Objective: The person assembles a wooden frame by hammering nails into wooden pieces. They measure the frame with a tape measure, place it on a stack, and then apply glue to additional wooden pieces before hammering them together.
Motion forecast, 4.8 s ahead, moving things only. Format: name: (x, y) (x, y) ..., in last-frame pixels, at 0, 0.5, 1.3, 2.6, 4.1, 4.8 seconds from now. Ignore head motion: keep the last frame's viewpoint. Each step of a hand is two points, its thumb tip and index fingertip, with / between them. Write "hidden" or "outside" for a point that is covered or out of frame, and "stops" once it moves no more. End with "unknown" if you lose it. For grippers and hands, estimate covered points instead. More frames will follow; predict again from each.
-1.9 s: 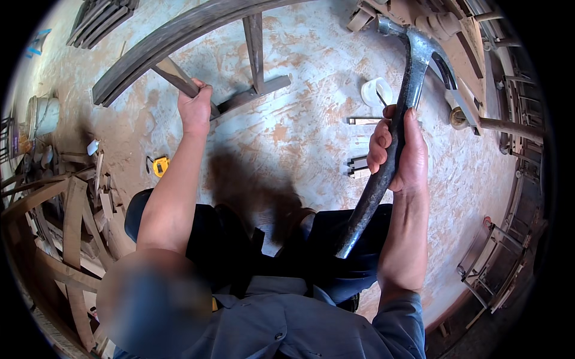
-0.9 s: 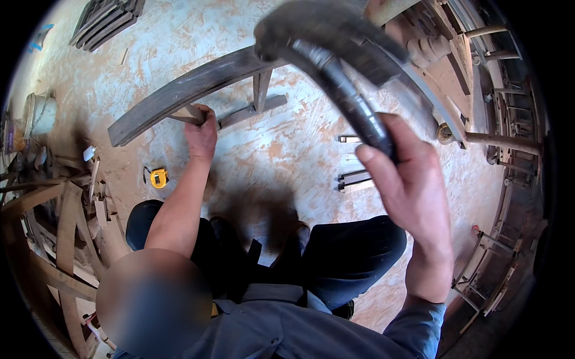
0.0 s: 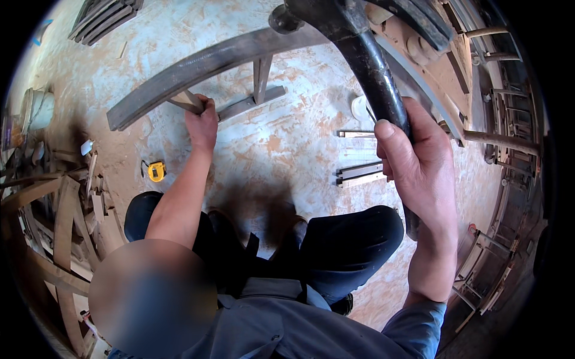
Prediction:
black claw hammer: (379, 85) (382, 92) (367, 91) (332, 86) (209, 144) (278, 165)
wooden frame with curved rail: (225, 76) (214, 71) (219, 72) (220, 85) (233, 77) (219, 76)
left hand: (210, 100)/(209, 103) (205, 96)/(201, 97) (208, 97)/(205, 98) (213, 113)/(206, 108) (162, 110)/(133, 108) (168, 120)/(142, 109)
right hand: (373, 123)/(380, 126) (378, 127)/(381, 132) (363, 123)/(370, 127) (337, 118)/(357, 125) (206, 154)/(216, 156) (309, 197)/(311, 161)

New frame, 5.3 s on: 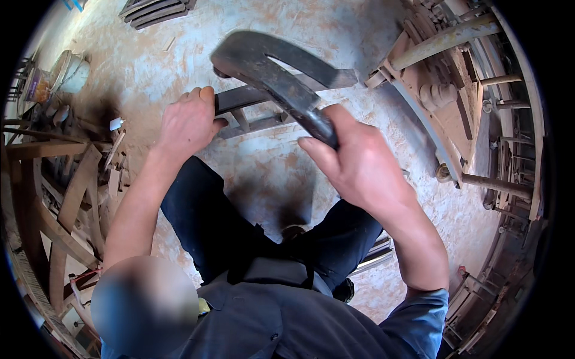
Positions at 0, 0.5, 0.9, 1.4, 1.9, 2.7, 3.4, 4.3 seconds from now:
black claw hammer: (304, 109) (291, 108) (304, 107) (377, 94) (353, 107) (277, 93) (277, 104) (357, 90)
wooden frame with curved rail: (254, 106) (258, 106) (261, 105) (273, 99) (276, 100) (256, 104) (258, 106) (273, 97)
left hand: (217, 123)/(205, 105) (221, 123)/(210, 87) (221, 122)/(210, 80) (268, 112)/(252, 65) (270, 112)/(256, 65) (217, 119)/(204, 78) (214, 118)/(202, 76) (268, 104)/(256, 64)
right hand: (305, 141)/(327, 133) (302, 131)/(323, 125) (314, 131)/(334, 129) (374, 119)/(383, 129) (352, 130)/(369, 136) (285, 125)/(307, 123) (283, 131)/(305, 127) (357, 117)/(371, 126)

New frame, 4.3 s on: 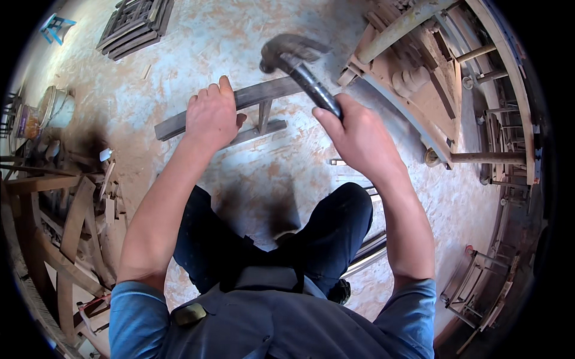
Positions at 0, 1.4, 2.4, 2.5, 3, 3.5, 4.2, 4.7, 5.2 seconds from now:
black claw hammer: (316, 90) (278, 110) (300, 104) (315, 105) (246, 115) (309, 104) (313, 110) (357, 189) (332, 217)
wooden frame with curved rail: (243, 109) (240, 115) (240, 115) (245, 115) (234, 118) (240, 116) (243, 116) (238, 91) (234, 93)
left hand: (239, 117)/(223, 80) (212, 130)/(197, 83) (227, 126)/(210, 76) (228, 129)/(213, 77) (200, 132)/(181, 83) (200, 131)/(183, 81) (195, 125)/(184, 80) (183, 72)/(184, 62) (176, 71)/(181, 59)
right hand: (319, 115)/(337, 122) (287, 133)/(306, 134) (305, 128)/(325, 133) (313, 129)/(332, 135) (255, 138)/(278, 135) (312, 127)/(331, 133) (320, 133)/(335, 138) (355, 197)/(361, 205) (330, 225)/(336, 230)

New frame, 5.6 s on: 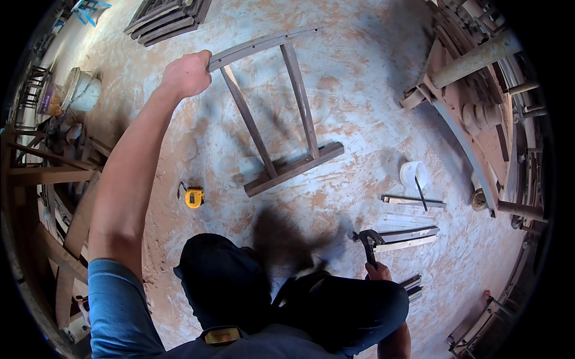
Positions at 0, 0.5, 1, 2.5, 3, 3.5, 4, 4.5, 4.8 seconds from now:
black claw hammer: (371, 257) (372, 256) (393, 243) (306, 102) (324, 76) (330, 98) (310, 110) (298, 112) (341, 139)
wooden frame with curved rail: (276, 112) (286, 100) (289, 106) (274, 115) (272, 119) (273, 119) (278, 119) (277, 118) (282, 117)
left hand: (199, 75)/(203, 64) (212, 61)/(219, 47) (215, 90)/(220, 69) (208, 107)/(208, 99) (206, 110)/(204, 103) (203, 109)/(204, 105) (207, 106)/(206, 101) (206, 108)/(204, 97) (212, 110)/(191, 67)
right hand: (367, 263)/(368, 272) (370, 262)/(372, 271) (392, 254)/(397, 258) (323, 147)/(359, 149) (333, 136)/(365, 139) (319, 153)/(356, 157) (317, 145)/(353, 149) (310, 143)/(344, 150) (337, 158)/(350, 179)

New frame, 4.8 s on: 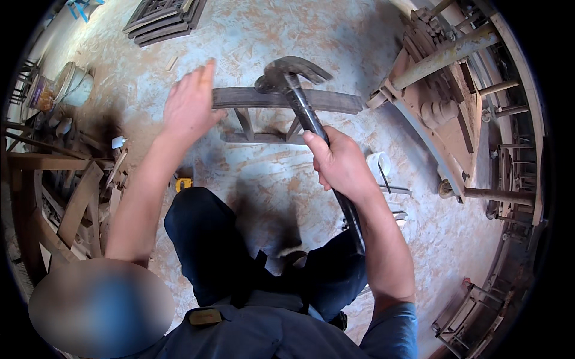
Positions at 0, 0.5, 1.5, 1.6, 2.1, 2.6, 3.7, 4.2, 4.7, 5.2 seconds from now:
black claw hammer: (310, 124) (338, 146) (388, 170) (387, 169) (379, 171) (372, 172) (374, 187) (376, 188) (379, 191) (381, 190)
wooden frame with curved rail: (268, 111) (268, 111) (284, 112) (283, 112) (283, 90) (272, 89) (267, 151) (266, 146) (269, 138) (268, 123)
left hand: (215, 104)/(203, 70) (255, 123)/(248, 121) (277, 113)/(265, 114) (278, 115)/(265, 115) (284, 106)/(267, 97) (263, 96)/(258, 92) (247, 113)/(251, 121) (242, 109)/(247, 117) (239, 101)/(248, 110) (230, 93)/(245, 99)
right hand: (307, 135)/(317, 153) (335, 155)/(326, 166) (388, 168)/(374, 173) (387, 167)/(373, 172) (382, 164)/(368, 172) (375, 160)/(364, 170) (379, 163)/(369, 174) (372, 169)/(370, 176) (377, 172)/(374, 177) (378, 172)/(376, 174)

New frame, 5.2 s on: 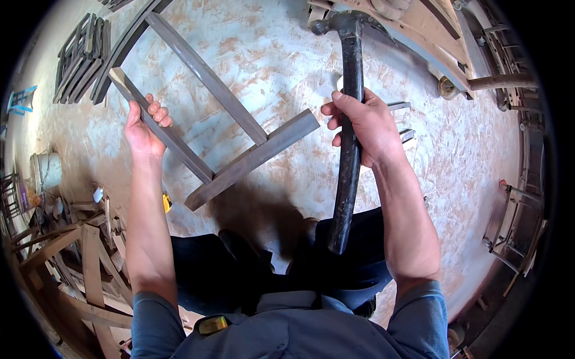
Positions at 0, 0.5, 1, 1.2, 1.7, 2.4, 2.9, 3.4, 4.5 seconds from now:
black claw hammer: (352, 117) (341, 114) (332, 114) (333, 116) (336, 118) (335, 127) (327, 134) (321, 139) (283, 62)
wooden frame with curved rail: (187, 106) (173, 99) (174, 102) (178, 105) (184, 105) (197, 107) (221, 120) (221, 116) (180, 99)
left hand: (131, 102)/(149, 97) (118, 109)/(138, 98) (124, 102)/(141, 98) (131, 99)/(145, 99) (136, 94)/(148, 99) (132, 76)/(139, 88) (130, 74)/(144, 80) (128, 67)/(141, 71) (168, 115)/(175, 118)
right hand: (335, 94)/(336, 97) (323, 98)/(322, 102) (312, 107)/(314, 109) (314, 104)/(314, 107) (319, 99)/(318, 104) (321, 95)/(322, 102) (311, 102)/(313, 107) (305, 106)/(310, 111) (254, 36)/(264, 39)

